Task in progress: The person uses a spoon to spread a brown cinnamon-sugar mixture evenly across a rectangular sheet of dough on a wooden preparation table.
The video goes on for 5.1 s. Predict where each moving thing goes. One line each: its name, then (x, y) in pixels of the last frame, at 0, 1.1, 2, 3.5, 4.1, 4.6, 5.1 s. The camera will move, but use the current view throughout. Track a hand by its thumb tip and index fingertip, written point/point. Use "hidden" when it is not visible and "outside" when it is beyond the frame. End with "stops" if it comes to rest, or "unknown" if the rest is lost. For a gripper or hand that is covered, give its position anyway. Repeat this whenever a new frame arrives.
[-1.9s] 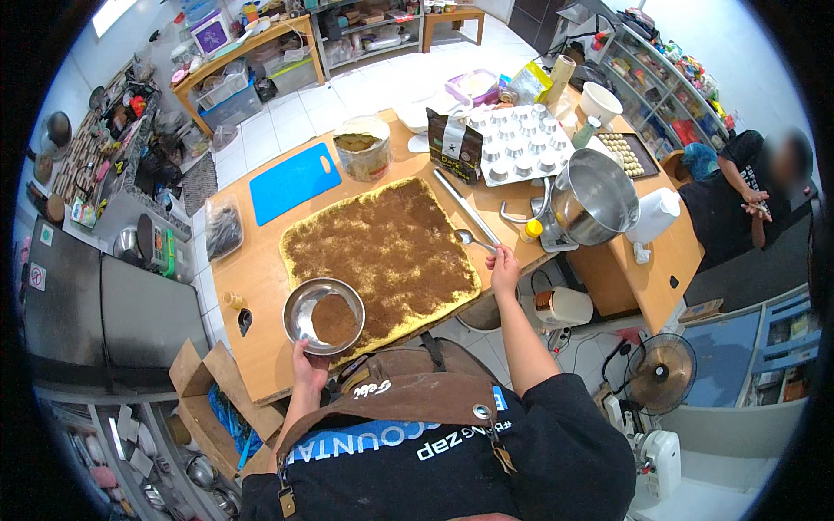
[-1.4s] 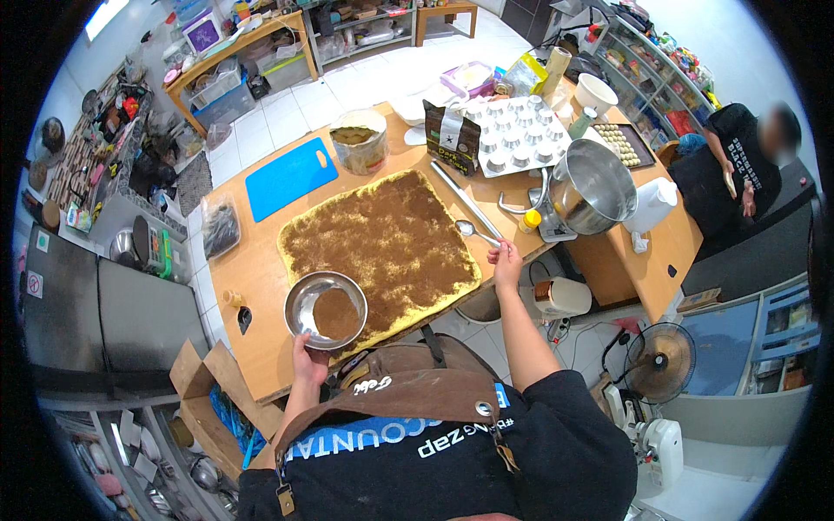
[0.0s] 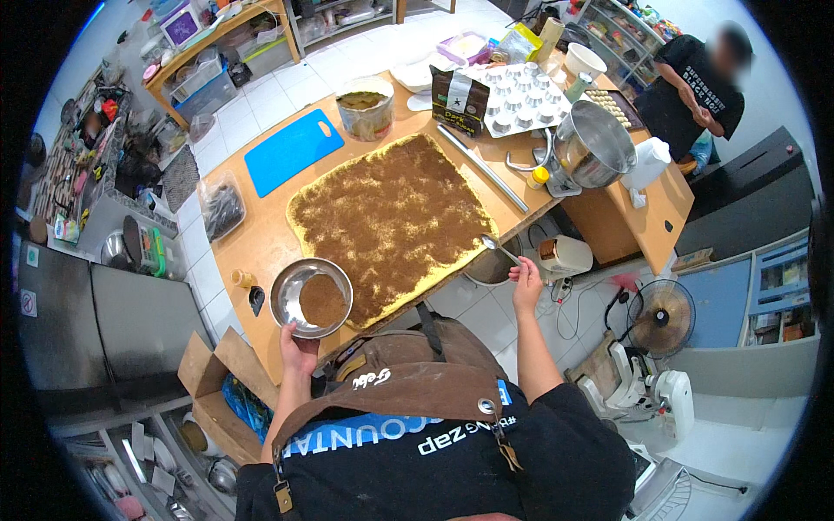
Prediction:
steel bowl of cinnamon sugar: (311, 297) (350, 293) (319, 304) (304, 316) (300, 334) (308, 357) (317, 353)
metal spoon: (503, 251) (387, 298) (469, 269) (428, 287) (407, 290) (382, 299) (415, 280)
left hand: (293, 324)/(300, 311) (327, 318)/(319, 296) (299, 329)/(301, 318) (288, 343)/(290, 333) (287, 363)/(288, 352) (302, 387)/(303, 373) (312, 386)/(311, 369)
right hand: (524, 263)/(519, 258) (422, 290)/(414, 289) (497, 275)/(489, 272) (460, 281)/(453, 281) (435, 274)/(427, 277) (407, 280)/(400, 283) (442, 265)/(434, 267)

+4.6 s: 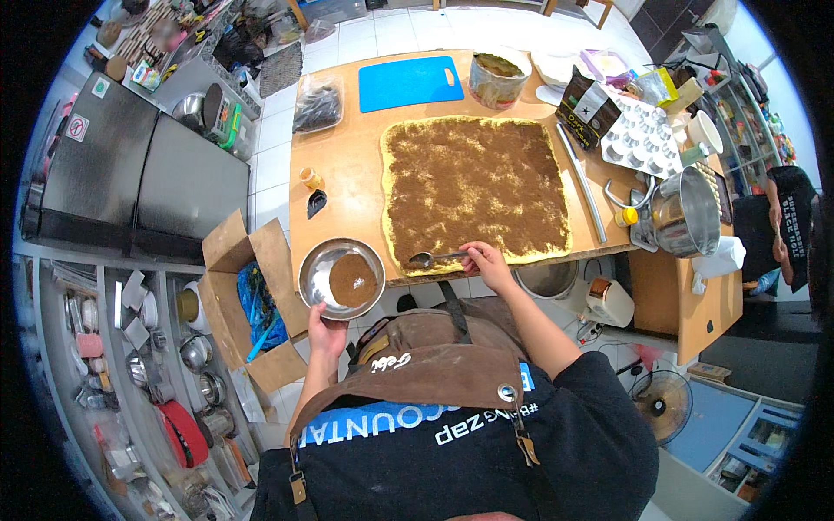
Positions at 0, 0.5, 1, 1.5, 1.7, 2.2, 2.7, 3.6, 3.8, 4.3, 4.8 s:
steel bowl of cinnamon sugar: (341, 279) (352, 279) (363, 280) (372, 281) (381, 278) (417, 264) (449, 256) (400, 275) (405, 272) stops
metal spoon: (439, 257) (478, 253) (479, 254) (485, 251) (493, 254) (507, 235) (490, 261) (511, 248) (524, 248) (518, 243) (537, 251)
left hand: (322, 304)/(328, 291) (332, 307)/(338, 291) (342, 307)/(347, 291) (350, 308)/(355, 291) (360, 306)/(364, 288) (392, 289)/(393, 276) (425, 279)/(419, 262) (380, 301)/(378, 291) (385, 298)/(384, 286) (391, 293)/(392, 282) (389, 293)/(391, 281)
right hand: (470, 250)/(462, 249) (509, 251)/(500, 251) (511, 251)/(502, 250) (515, 248)/(506, 247) (526, 252)/(516, 251) (547, 239)/(537, 235) (527, 252)/(516, 254) (543, 246)/(535, 245) (555, 247)/(546, 246) (548, 243)/(539, 242) (567, 254)/(558, 252)

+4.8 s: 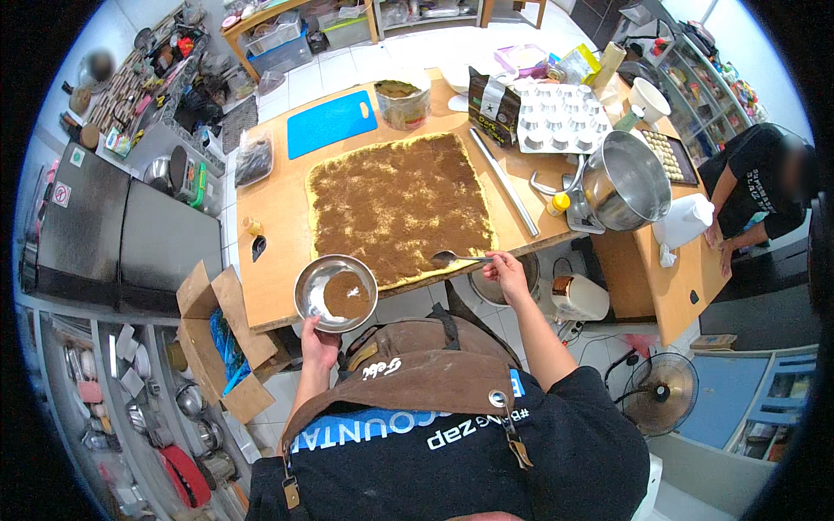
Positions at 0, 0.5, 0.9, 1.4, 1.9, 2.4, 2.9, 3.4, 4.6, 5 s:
steel bowl of cinnamon sugar: (336, 293) (338, 290) (339, 289) (382, 270) (395, 266) (375, 275) (375, 278) stops
metal spoon: (464, 258) (480, 254) (488, 251) (439, 255) (447, 263) (494, 251) (501, 249) (509, 250) (507, 215) (509, 212)
left hand: (318, 317)/(322, 307) (316, 314)/(323, 303) (318, 313)/(324, 303) (353, 291)/(358, 281) (366, 284)/(367, 272) (350, 297)/(355, 287) stops
right hand: (496, 255)/(487, 255) (512, 255)/(504, 254) (521, 254)/(513, 252) (482, 248)/(471, 248) (490, 254)/(479, 255) (526, 251)/(519, 252) (532, 252)/(525, 251) (539, 253)/(533, 251) (536, 219)/(529, 217) (536, 219)/(530, 217)

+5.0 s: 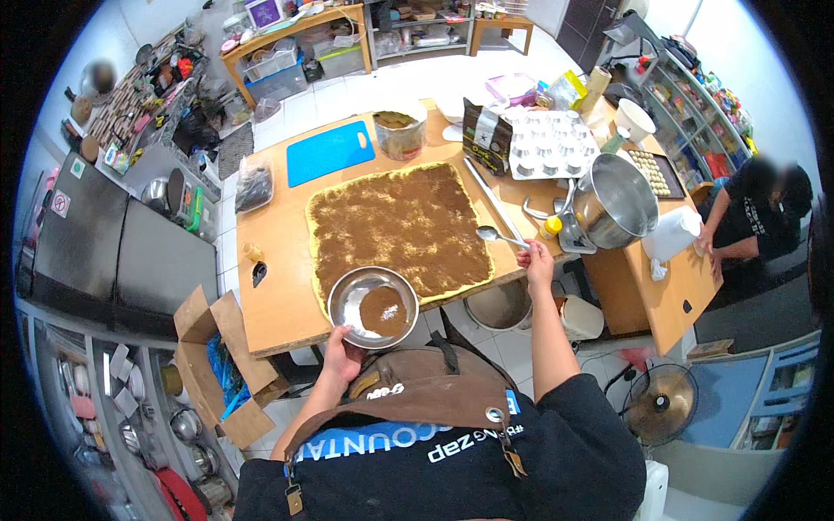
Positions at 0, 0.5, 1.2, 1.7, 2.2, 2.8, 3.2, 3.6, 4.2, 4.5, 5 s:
steel bowl of cinnamon sugar: (373, 307) (351, 309) (280, 316) (273, 325) (274, 320) (279, 321) (277, 323) (271, 333) stops
metal spoon: (504, 238) (366, 293) (348, 247) (344, 238) (348, 243) (347, 260) (341, 249) (342, 248) (348, 255) (354, 265) (350, 251)
left hand: (349, 328)/(356, 320) (328, 328)/(329, 317) (263, 334)/(270, 327) (257, 347)/(261, 339) (257, 341)/(265, 333) (259, 341)/(268, 333) (259, 344)/(266, 335) (256, 353)/(263, 343) stops
right hand: (531, 244)/(524, 242) (395, 276)/(389, 280) (372, 244)/(367, 245) (365, 235)/(362, 235) (370, 239)/(367, 240) (369, 253)/(365, 254) (362, 248)/(358, 246) (363, 247)/(359, 245) (372, 253)/(368, 253) (379, 259)/(375, 260) (379, 247)/(374, 248)

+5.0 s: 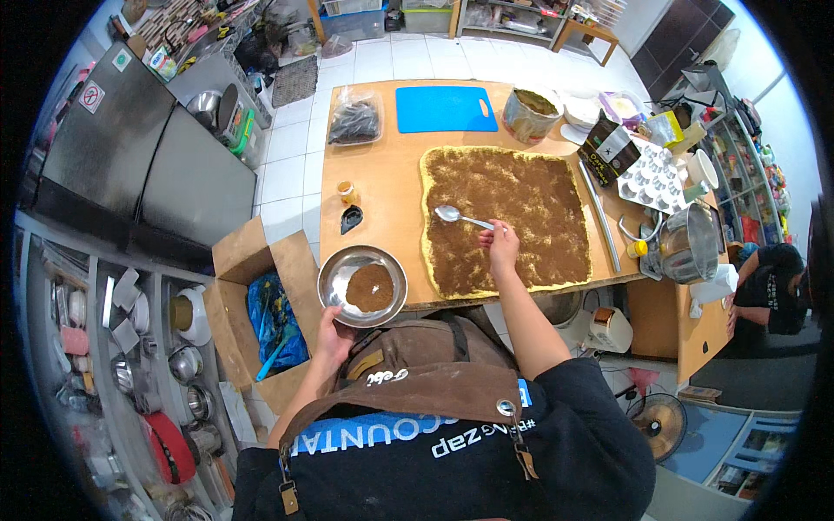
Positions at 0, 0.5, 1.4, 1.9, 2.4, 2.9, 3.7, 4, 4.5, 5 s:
steel bowl of cinnamon sugar: (362, 287) (363, 286) (360, 289) (355, 289) (393, 263) (374, 267) (351, 288) (368, 275) (390, 270) (406, 284)
metal spoon: (465, 219) (465, 259) (476, 262) (460, 232) (427, 263) (470, 243) (466, 248) (527, 234) (577, 195) (553, 170)
left hand: (339, 308)/(343, 297) (338, 306)/(347, 296) (336, 311)/(344, 300) (331, 312)/(339, 300) (364, 285)/(359, 269) (351, 288)/(347, 276) (331, 307)/(341, 295) (343, 295)/(352, 284) (368, 292)/(373, 279) (390, 310)/(390, 296)
right hand: (500, 223)/(492, 222) (501, 257)/(493, 258) (511, 262)/(502, 259) (491, 226)/(482, 228) (460, 254)/(452, 255) (502, 241)/(492, 242) (498, 245)/(489, 245) (556, 242)/(547, 239) (597, 204)/(591, 202) (575, 176)/(568, 174)

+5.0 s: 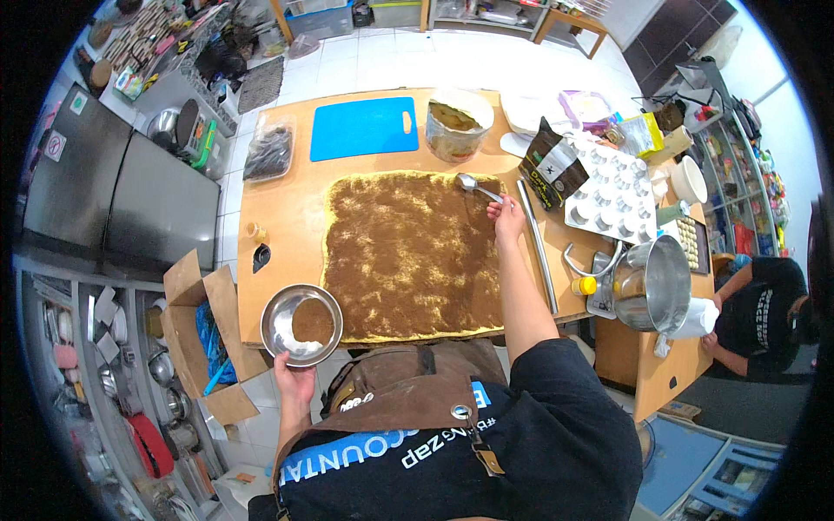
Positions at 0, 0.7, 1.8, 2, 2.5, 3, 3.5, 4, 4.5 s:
steel bowl of cinnamon sugar: (302, 326) (291, 322) (297, 278) (305, 275) (300, 279) (265, 298) (254, 307) (249, 317) (253, 315)
metal spoon: (481, 190) (456, 183) (325, 267) (343, 273) (434, 234) (451, 205) (405, 188) (369, 187) (362, 210)
left hand: (284, 353)/(290, 336) (273, 352)/(280, 336) (273, 298)/(271, 278) (280, 296)/(276, 273) (275, 297)/(282, 285) (243, 318)/(252, 307) (235, 329)/(245, 316) (233, 340)/(241, 329) (236, 336)/(244, 325)
right hand: (507, 197)/(501, 195) (484, 187)/(478, 185) (363, 271)/(358, 266) (371, 282)/(368, 277) (460, 250)/(453, 246) (477, 219)/(472, 215) (433, 194)/(429, 191) (396, 187)/(392, 186) (386, 211)/(383, 209)

